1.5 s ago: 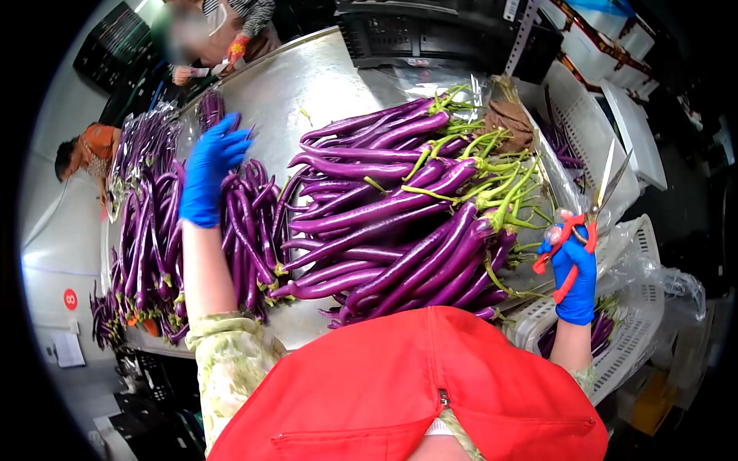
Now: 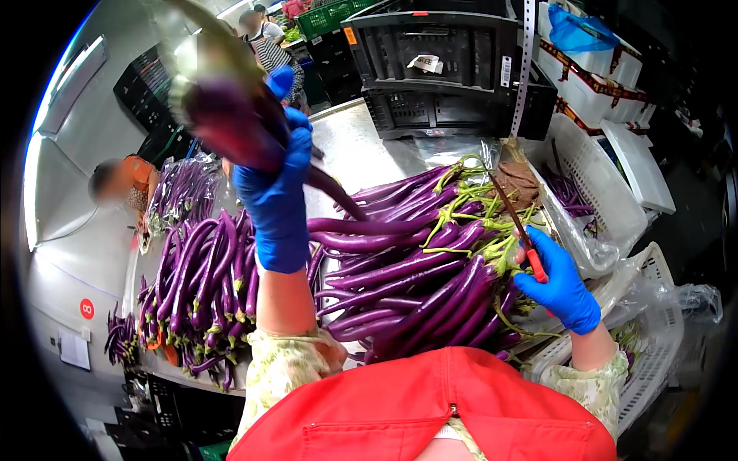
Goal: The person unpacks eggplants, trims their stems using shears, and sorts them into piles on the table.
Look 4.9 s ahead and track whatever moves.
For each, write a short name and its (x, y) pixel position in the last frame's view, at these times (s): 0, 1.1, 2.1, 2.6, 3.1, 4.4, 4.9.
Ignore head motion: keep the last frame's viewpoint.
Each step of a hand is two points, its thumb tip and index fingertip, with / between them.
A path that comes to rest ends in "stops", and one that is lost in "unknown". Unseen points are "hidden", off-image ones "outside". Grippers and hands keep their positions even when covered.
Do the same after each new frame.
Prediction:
red-handled shears: (527, 245) (529, 238) (495, 253) (478, 238) (474, 227) (497, 216) (523, 207)
bunch of long purple eggplants: (259, 133) (447, 240) (378, 239) (408, 244) (404, 245) (174, 213) hidden
left hand: (309, 135)/(285, 102) (470, 248)/(470, 232) (382, 268)/(410, 228) (409, 277)/(428, 246) (411, 275)/(435, 237) (176, 211)/(175, 181) (191, 262)/(173, 258)
right hand: (517, 278)/(522, 232) (519, 277)/(516, 227) (505, 306)/(472, 262) (487, 296)/(451, 242) (474, 285)/(451, 245) (492, 249)/(478, 222) (524, 238)/(507, 208)

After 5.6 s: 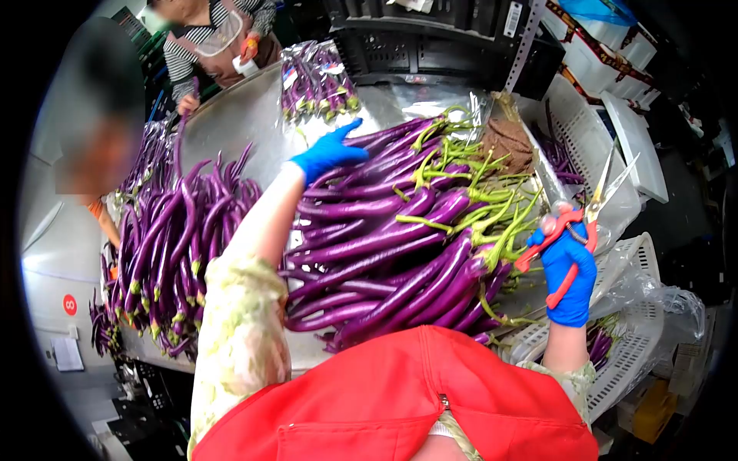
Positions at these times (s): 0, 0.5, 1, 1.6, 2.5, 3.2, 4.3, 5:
red-handled shears: (586, 214) (579, 230) (563, 250) (533, 265) (524, 268) (520, 279) (520, 285) (509, 321)
bunch of long purple eggplants: (375, 148) (393, 146) (377, 167) (351, 224) (332, 222) (346, 237) (356, 270) (334, 254)
left hand: (364, 151)/(358, 122) (397, 157)/(399, 156) (359, 199)/(356, 151) (335, 268)/(318, 210) (336, 276)/(319, 214) (331, 272)/(315, 214) (348, 301)/(345, 242) (311, 255)/(326, 209)
right hand: (570, 244)/(562, 207) (560, 248)/(558, 222) (545, 287)/(543, 247) (517, 297)/(535, 251) (518, 309)/(515, 268) (517, 318)/(508, 292) (520, 317)/(516, 287) (513, 366)/(495, 351)

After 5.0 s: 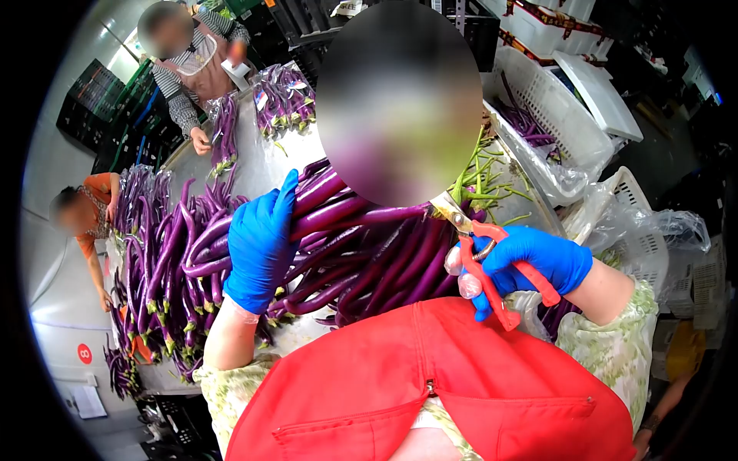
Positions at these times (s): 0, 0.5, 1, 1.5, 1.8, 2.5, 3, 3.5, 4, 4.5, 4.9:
red-handled shears: (466, 227) (451, 220) (494, 163) (476, 166) (501, 171) (567, 234) (529, 254) (516, 262) (478, 241) (501, 238) (502, 178)
bunch of long purple eggplants: (309, 210) (319, 219) (97, 219) (136, 290) (135, 288) hidden hidden hidden hidden hidden hidden
bunch of long purple eggplants: hidden hidden hidden hidden hidden (414, 248) (426, 246) (413, 229) (396, 204) (365, 183) (388, 201)
left hand: (293, 221)/(297, 172) (302, 224)/(310, 178) (141, 202)/(117, 203) (111, 259)/(121, 245) (122, 230)/(131, 224) (304, 249)/(293, 215) (439, 280)/(420, 217) (427, 245)/(398, 188) (407, 222)/(384, 165) (386, 197)/(363, 146) (406, 234)/(382, 164)
right hand: (484, 270)/(465, 262) (459, 257)/(444, 251) (501, 186)/(476, 166) (481, 179)/(460, 169) (504, 187)/(484, 173) (560, 245)/(544, 225) (525, 271)/(509, 250) (501, 284)/(494, 258) (470, 279)/(467, 251) (486, 269)/(489, 234) (505, 196)/(516, 171)

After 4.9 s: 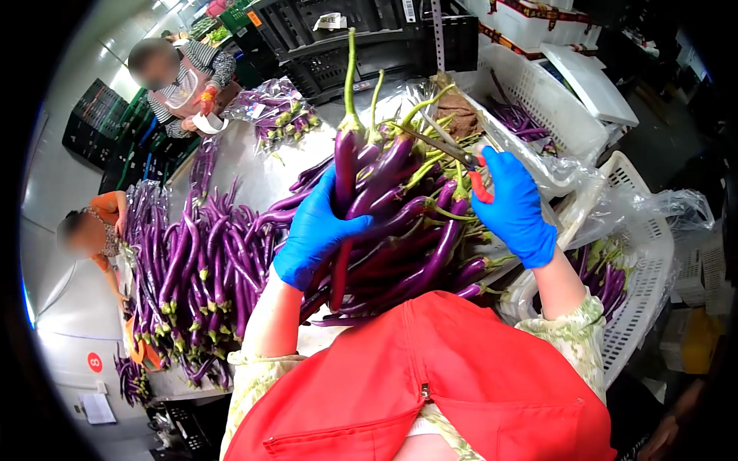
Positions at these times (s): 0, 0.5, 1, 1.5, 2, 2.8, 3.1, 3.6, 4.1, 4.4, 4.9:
red-handled shears: (470, 164) (459, 167) (465, 176) (489, 181) (485, 179) (489, 206) (461, 192) (495, 202) (419, 178) (355, 229) (304, 223)
bunch of long purple eggplants: (360, 194) (374, 207) (384, 215) (388, 226) (391, 240) (341, 228) (356, 234) (280, 215) (181, 241) (211, 229) (102, 249)
left hand: (377, 222)/(353, 160) (382, 234)/(364, 172) (392, 241)/(375, 176) (390, 253)/(377, 188) (390, 272)/(375, 204) (361, 256)/(331, 189) (373, 265)/(347, 194) (295, 258)/(259, 190) (185, 244)/(162, 218) (248, 262)/(154, 167) (84, 256)/(83, 265)
right hand: (476, 182)/(483, 155) (464, 179)/(469, 161) (477, 206)/(463, 167) (503, 208)/(489, 184) (515, 206)/(492, 181) (498, 236)/(480, 208) (472, 226)/(457, 195) (487, 215)/(482, 189) (429, 216)/(407, 190) (338, 207)/(327, 179) (315, 235)/(302, 235)

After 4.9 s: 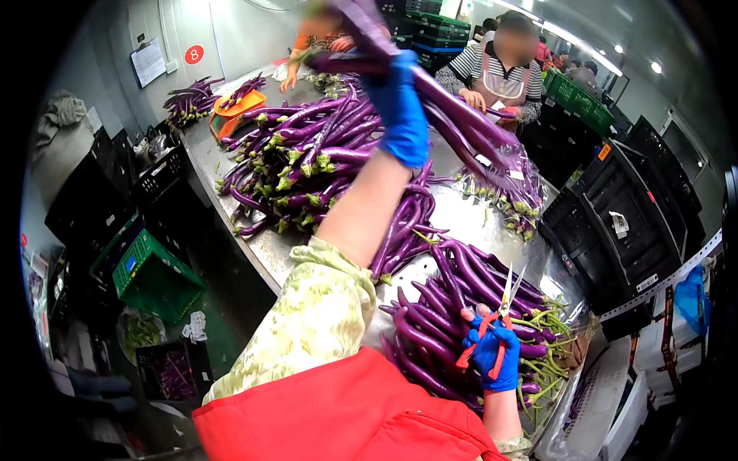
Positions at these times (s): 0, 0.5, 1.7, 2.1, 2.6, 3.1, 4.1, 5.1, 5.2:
red-handled shears: (500, 313) (500, 314) (496, 323) (496, 322) (496, 319) (498, 322) (541, 414) (544, 458) (542, 456)
bunch of long purple eggplants: (409, 81) (310, 106) hidden hidden hidden hidden hidden hidden hidden
pile of trimmed eggplants: (317, 161) (317, 161) (317, 161) (321, 155) (321, 149) (320, 137) (351, 156) stops
single slender eggplant: (447, 277) (447, 277) (447, 277) (447, 277) (447, 277) (447, 277) (447, 277) (470, 323) (461, 319)
left hand: (405, 58)/(375, 48) (289, 98)/(294, 112) (364, 140)/(360, 103) (348, 145)/(341, 105) (330, 128)/(324, 91) (321, 111)/(306, 77) (460, 288)/(484, 264) (511, 332)/(542, 330) (477, 341)/(501, 349)
right hand: (499, 331)/(484, 311) (497, 334)/(482, 314) (493, 338)/(478, 314) (492, 340)/(480, 318) (491, 337)/(478, 315) (495, 334)/(485, 320) (530, 432)/(533, 399) outside/(544, 444) outside/(542, 442)

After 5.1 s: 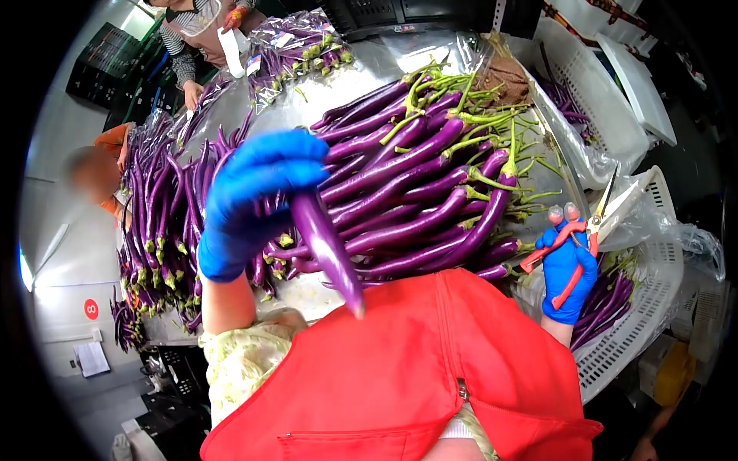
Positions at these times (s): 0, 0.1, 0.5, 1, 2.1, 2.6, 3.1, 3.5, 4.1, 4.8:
red-handled shears: (590, 227) (587, 224) (562, 196) (555, 178) (551, 179) (548, 177) (559, 193) (566, 217) (500, 180) (516, 187)
single slender eggplant: (314, 225) (321, 219) (319, 204) hidden hidden hidden hidden hidden hidden hidden
bunch of long purple eggplants: (363, 109) (363, 109) (363, 109) (376, 111) (361, 117) (366, 103) (355, 76) (342, 82) (348, 161) (354, 181)
left hand: (312, 210)/(321, 173) (322, 241)/(344, 223) (339, 209)/(310, 156) (352, 111)/(360, 94) (388, 103)/(401, 95) (382, 107)/(392, 97) (368, 89)/(380, 56) (364, 87)/(370, 72) (354, 245)/(377, 170) (362, 255)/(383, 187)
right hand: (583, 250)/(574, 208) (580, 245)/(571, 205) (557, 222)/(544, 186) (547, 199)/(535, 173) (539, 185)/(526, 169) (537, 184)/(525, 173) (538, 210)/(534, 189) (546, 241)/(545, 202) (490, 225)/(484, 168) (504, 222)/(498, 182)

